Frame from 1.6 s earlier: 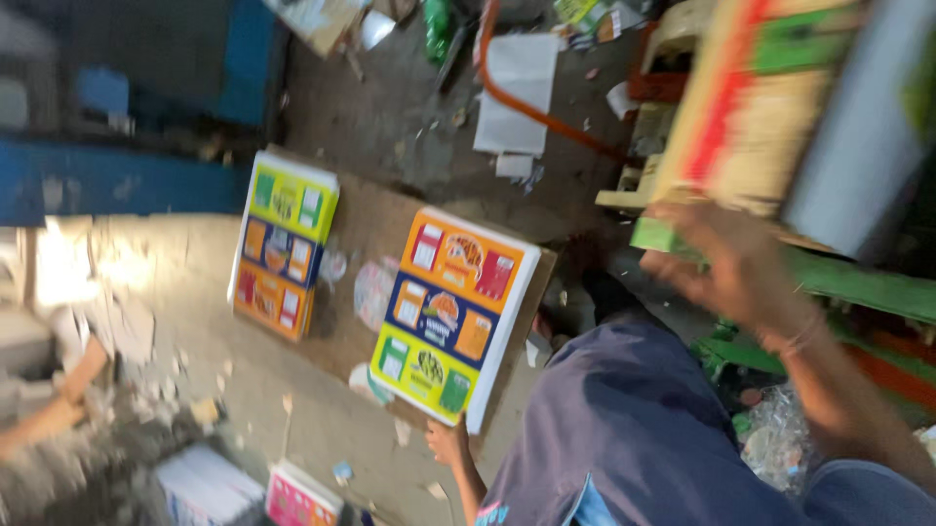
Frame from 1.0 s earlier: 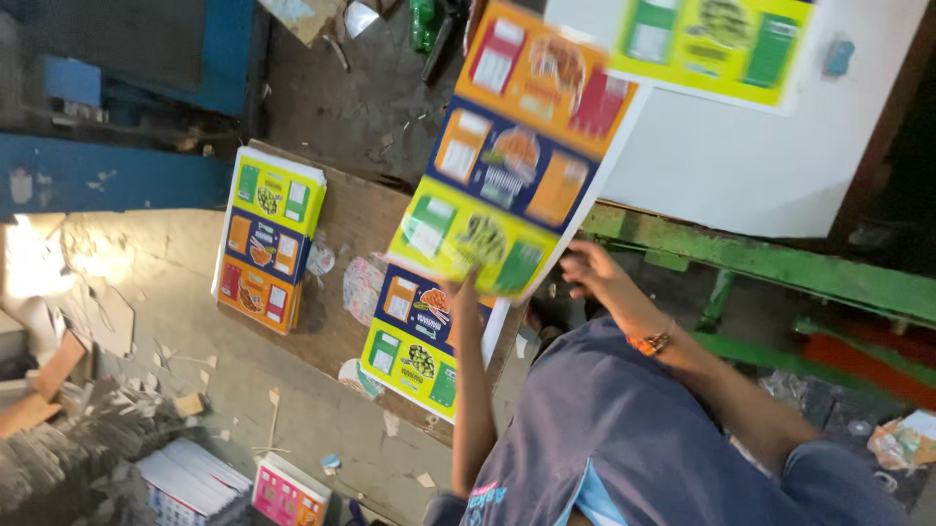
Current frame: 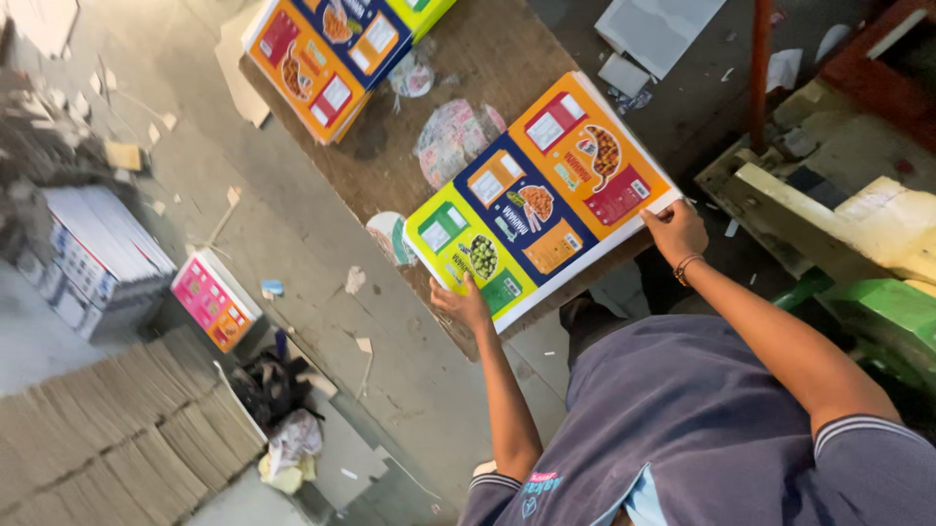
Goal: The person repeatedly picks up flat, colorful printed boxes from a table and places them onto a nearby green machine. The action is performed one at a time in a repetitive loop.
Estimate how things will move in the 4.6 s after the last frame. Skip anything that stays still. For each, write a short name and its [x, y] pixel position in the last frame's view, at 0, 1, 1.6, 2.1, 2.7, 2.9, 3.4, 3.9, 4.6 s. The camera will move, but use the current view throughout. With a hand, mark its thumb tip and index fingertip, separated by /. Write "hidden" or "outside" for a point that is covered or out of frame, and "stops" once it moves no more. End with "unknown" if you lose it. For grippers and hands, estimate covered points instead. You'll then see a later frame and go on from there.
colorful printed sheet: [526, 202] [454, 199] [454, 199] hidden hidden hidden hidden hidden hidden
colorful printed sheet: hidden outside [658, 180] [526, 204] [522, 208] [525, 208] [526, 211] [526, 211] hidden
colorful printed sheet: hidden outside outside hidden hidden hidden outside [572, 106] [525, 206]
left hand: [463, 270]/[422, 274] [812, 256]/[777, 258] [511, 218]/[498, 202] [436, 254]/[420, 250] [457, 239]/[407, 254] [488, 226]/[441, 226] [696, 216]/[680, 173] [511, 216]/[501, 208] [450, 257]/[408, 252]
right hand: [639, 204]/[660, 206] outside [739, 244]/[726, 242] [630, 173]/[650, 159] [633, 176]/[668, 140] [641, 218]/[654, 190] outside [770, 217]/[738, 207] [634, 156]/[650, 138]

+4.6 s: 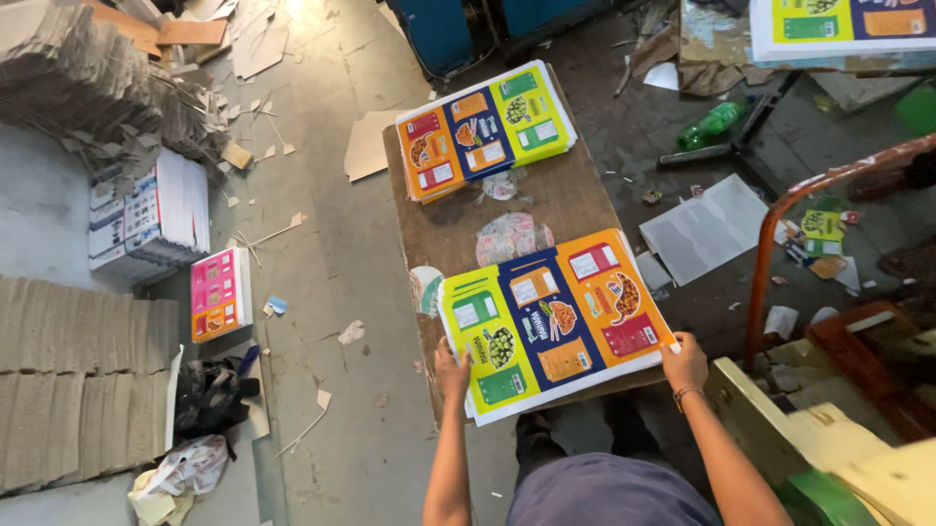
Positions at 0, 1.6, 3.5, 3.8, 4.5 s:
colorful printed sheet: [553, 324] [516, 333] hidden hidden hidden
colorful printed sheet: hidden [745, 296] [546, 319] [546, 319] hidden
colorful printed sheet: hidden outside hidden [830, 314] [547, 318]
left hand: [471, 339]/[439, 319] [610, 322]/[600, 298] [590, 393]/[589, 385] [669, 360]/[672, 343] [463, 323]/[444, 310]
right hand: [655, 324]/[672, 316] [753, 430]/[714, 401] unknown

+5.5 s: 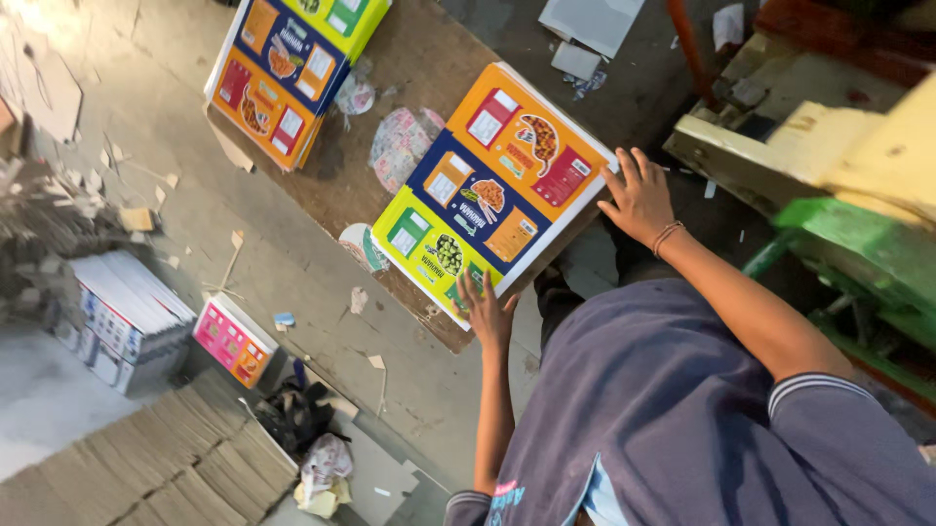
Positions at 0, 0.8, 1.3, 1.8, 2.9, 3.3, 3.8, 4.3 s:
colorful printed sheet: [483, 202] [493, 170] [493, 170] hidden hidden hidden hidden hidden
colorful printed sheet: hidden [850, 23] [534, 201] [467, 206] [571, 223] [571, 223] hidden hidden
colorful printed sheet: hidden outside hidden hidden outside [608, 79] [480, 193] [477, 196]
left hand: [518, 296]/[483, 269] [595, 191]/[581, 171] [447, 266]/[419, 257] [465, 280]/[413, 283] [635, 181]/[632, 161] [530, 182]/[517, 167] [414, 247]/[391, 252] [422, 244]/[379, 260]
right hand: [595, 202]/[599, 165] [724, 96]/[765, 89] [676, 163]/[677, 165] [590, 157]/[615, 129] outside [718, 170]/[670, 170] [586, 151]/[604, 129] [578, 163]/[598, 125]

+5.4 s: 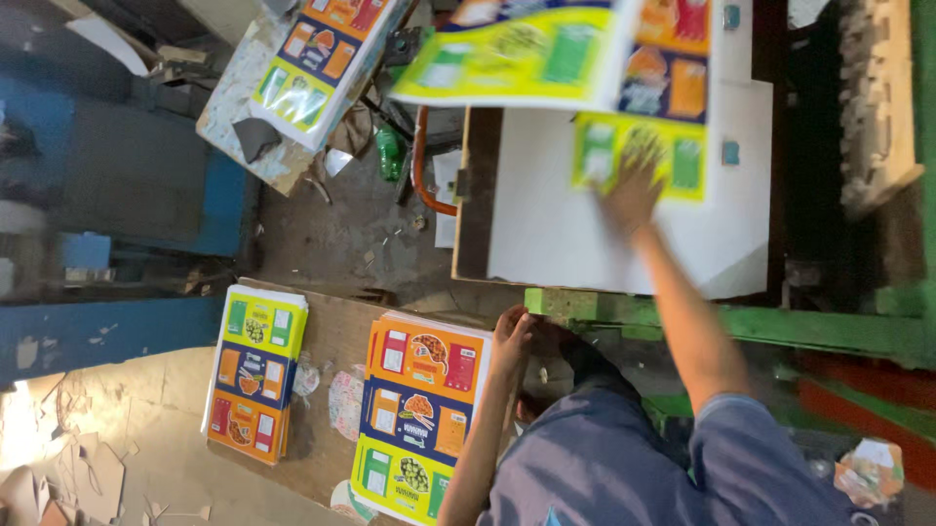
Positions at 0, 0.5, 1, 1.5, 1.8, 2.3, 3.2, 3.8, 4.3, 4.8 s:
colorful printed sheet: [655, 102] [441, 382] [408, 416] [415, 416] [415, 416] [415, 416] hidden hidden hidden hidden
colorful printed sheet: [519, 44] [519, 44] hidden hidden hidden [675, 73] [429, 410] [449, 414] [431, 416] [409, 417]
left hand: [527, 308]/[525, 298] [395, 474]/[382, 470] [385, 493]/[366, 497] [393, 492]/[363, 520] [471, 402]/[440, 401] [531, 316]/[526, 302] [417, 490]/[396, 500] [418, 494]/[390, 521] [411, 369]/[388, 371] [503, 337]/[489, 331]
right hand: [590, 165]/[638, 126] [542, 306]/[537, 307] [471, 335]/[466, 316] [508, 354]/[500, 325] [553, 390]/[551, 362] [652, 104]/[697, 93] [492, 354]/[496, 314] [517, 404]/[532, 406] [481, 423]/[489, 429] [639, 111]/[711, 75]

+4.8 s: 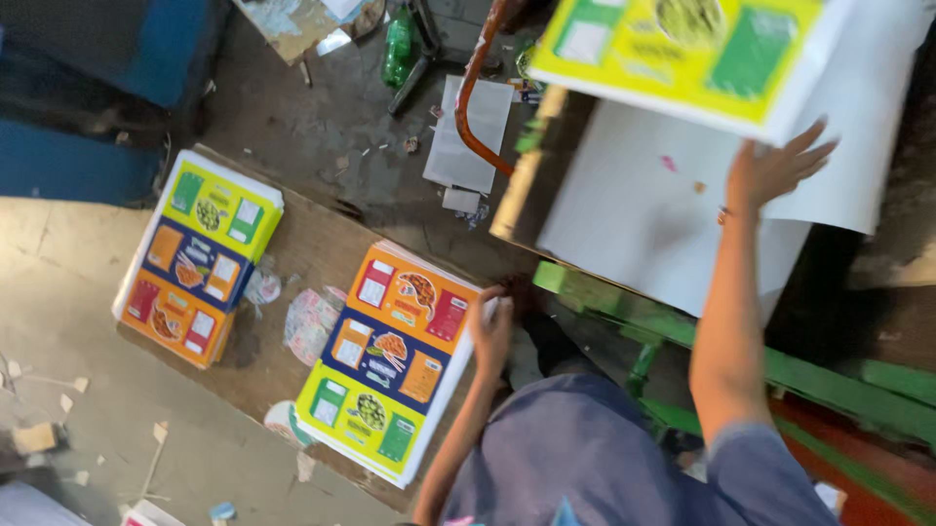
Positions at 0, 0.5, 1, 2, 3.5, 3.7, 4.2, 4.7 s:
colorful printed sheet: [848, 131] [810, 201] [637, 397] [396, 368] [398, 354] [398, 351] [390, 357] [390, 357]
colorful printed sheet: [684, 47] [684, 47] hidden hidden hidden hidden hidden [790, 150]
left hand: [505, 299]/[492, 289] [455, 367]/[449, 360] [424, 393]/[430, 365] [361, 429]/[341, 417] [450, 453]/[403, 460] [436, 452]/[402, 458] [449, 406]/[414, 387] [582, 313]/[572, 288]
right hand: [762, 108]/[857, 97] [765, 255]/[751, 271] [584, 461]/[541, 454] [544, 297]/[504, 297] [461, 317]/[475, 283] [460, 313]/[475, 283] [560, 441]/[546, 364] [739, 157]/[771, 150]

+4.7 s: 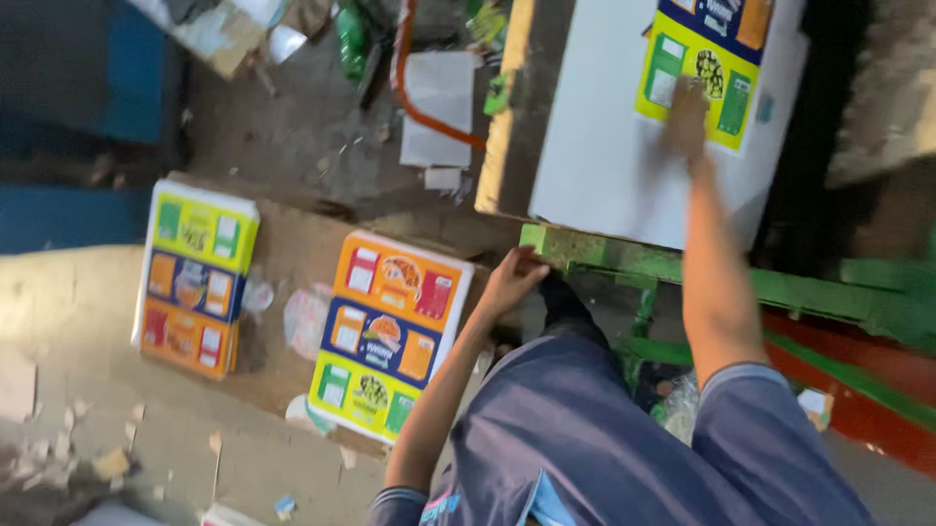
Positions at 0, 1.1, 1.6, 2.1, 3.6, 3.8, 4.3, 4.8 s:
colorful printed sheet: [712, 51] [378, 336] [382, 336] [380, 339] hidden hidden hidden hidden
left hand: [548, 261]/[536, 239] [350, 406]/[330, 402] [347, 402]/[316, 419] [431, 320]/[417, 311] [364, 421]/[344, 428] [432, 394]/[428, 385] [506, 391]/[505, 380] [494, 336]/[493, 322]
right hand: [667, 71]/[703, 55] [463, 292]/[460, 249] [458, 263]/[452, 253] [466, 359]/[439, 318] [439, 265]/[444, 263] [442, 271]/[449, 258] [468, 295]/[467, 283] [713, 39]/[768, 14]

